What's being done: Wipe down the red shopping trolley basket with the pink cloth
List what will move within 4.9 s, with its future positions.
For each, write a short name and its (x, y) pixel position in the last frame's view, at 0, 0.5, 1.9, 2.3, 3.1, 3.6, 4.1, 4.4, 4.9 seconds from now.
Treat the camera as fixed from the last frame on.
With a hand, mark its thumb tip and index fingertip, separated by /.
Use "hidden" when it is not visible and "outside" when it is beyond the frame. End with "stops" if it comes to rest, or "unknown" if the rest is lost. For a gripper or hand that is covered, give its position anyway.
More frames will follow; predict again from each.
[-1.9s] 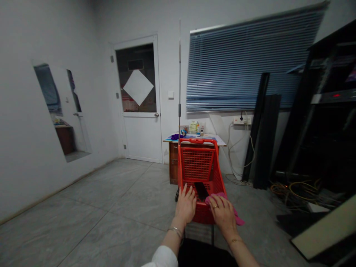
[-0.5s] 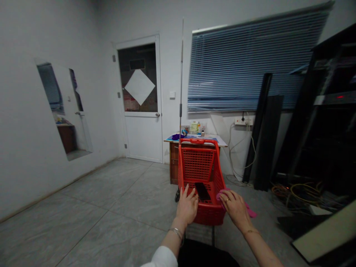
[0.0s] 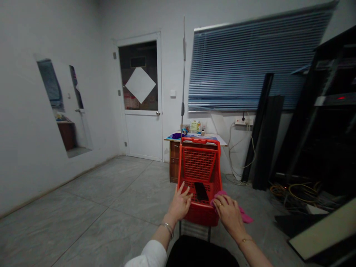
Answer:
red shopping trolley: (200, 182) (193, 181) (202, 186) (219, 197) (249, 215) (233, 207) stops
pink cloth: (231, 205) (204, 204) (198, 196) (192, 200) (241, 218) (222, 211) (239, 210) (228, 216) (237, 213)
left hand: (190, 198)/(194, 195) (180, 195)/(183, 190) (165, 191)/(170, 189) (176, 195)/(178, 189) (189, 199)/(193, 194) (187, 198)/(189, 192) (190, 201)/(191, 191) (192, 199)/(194, 191) (193, 199)/(194, 192)
right hand: (216, 203)/(213, 201) (187, 203)/(185, 201) (179, 190)/(182, 193) (182, 200)/(181, 195) (220, 208)/(218, 202) (201, 200)/(199, 197) (218, 200)/(218, 201) (204, 201)/(203, 199) (216, 202)/(213, 197)

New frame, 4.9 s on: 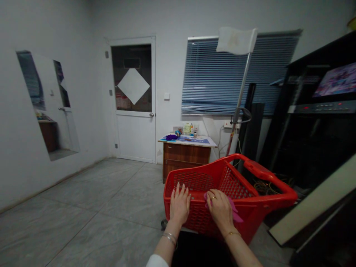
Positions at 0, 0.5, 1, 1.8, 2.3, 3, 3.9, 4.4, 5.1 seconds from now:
red shopping trolley: (224, 199) (223, 199) (225, 199) (222, 197) (221, 197) (219, 196) (216, 192) stops
pink cloth: (227, 205) (240, 204) (219, 205) (240, 201) (227, 202) (252, 197) (238, 194) (221, 195) (216, 197)
right hand: (210, 197)/(207, 193) (223, 196)/(221, 193) (205, 198)/(202, 196) (221, 191)/(220, 190) (210, 194)/(208, 193) (233, 188)/(232, 186) (222, 185)/(222, 182) (211, 189)/(210, 186) (203, 191)/(201, 184)

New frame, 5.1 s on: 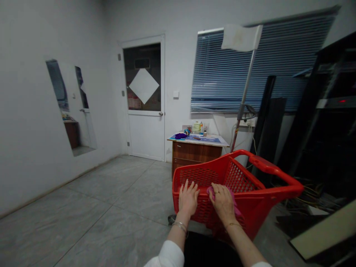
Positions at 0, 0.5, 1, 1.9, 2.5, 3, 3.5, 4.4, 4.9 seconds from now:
pink cloth: (227, 200) (258, 197) (234, 197) (250, 196) (228, 198) (268, 195) (235, 194) (230, 196) (250, 198)
right hand: (212, 191)/(211, 185) (239, 187)/(240, 183) (221, 190)/(221, 185) (231, 189)/(230, 184) (213, 192)/(211, 187) (248, 186)/(249, 181) (222, 189)/(220, 183) (216, 188)/(215, 184) (229, 186)/(230, 182)

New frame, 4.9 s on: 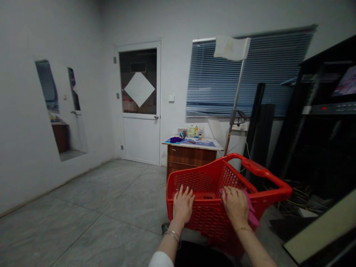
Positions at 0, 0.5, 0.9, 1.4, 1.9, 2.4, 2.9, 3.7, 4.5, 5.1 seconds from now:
pink cloth: (245, 205) (248, 202) (228, 205) (250, 201) (221, 204) (250, 205) (235, 204) (218, 204) (238, 203) (248, 201)
right hand: (224, 192)/(224, 188) (227, 192)/(227, 188) (212, 196)/(212, 191) (231, 193)/(230, 189) (205, 199)/(202, 194) (228, 195)/(226, 190) (221, 197)/(217, 192) (203, 198)/(200, 193) (217, 196)/(217, 190) (228, 192)/(227, 189)

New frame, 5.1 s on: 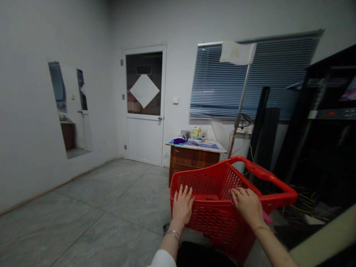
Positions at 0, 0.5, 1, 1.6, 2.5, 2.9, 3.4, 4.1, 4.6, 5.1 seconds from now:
pink cloth: (252, 204) (221, 206) (251, 203) (228, 205) (231, 206) (245, 206) (233, 205) (220, 205) (248, 205) (231, 203)
right hand: (232, 194)/(230, 191) (206, 197)/(202, 194) (234, 192)/(234, 190) (214, 194)/(211, 192) (214, 196)/(212, 193) (225, 197)/(223, 192) (218, 198)/(214, 190) (205, 199)/(202, 192) (229, 196)/(228, 190) (217, 197)/(213, 191)

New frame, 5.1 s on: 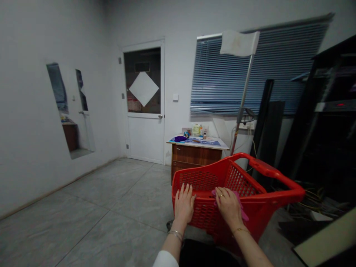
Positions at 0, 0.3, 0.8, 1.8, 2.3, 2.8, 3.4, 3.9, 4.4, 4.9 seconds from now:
pink cloth: (234, 201) (255, 203) (222, 202) (222, 202) (251, 205) (231, 203) (240, 203) (253, 202) (225, 205) (259, 203)
right hand: (220, 195)/(216, 189) (238, 191)/(237, 186) (206, 194)/(203, 190) (206, 195)/(203, 190) (230, 192)/(229, 188) (216, 194)/(213, 189) (219, 194)/(218, 189) (231, 191)/(228, 187) (208, 195)/(206, 192) (238, 191)/(236, 185)

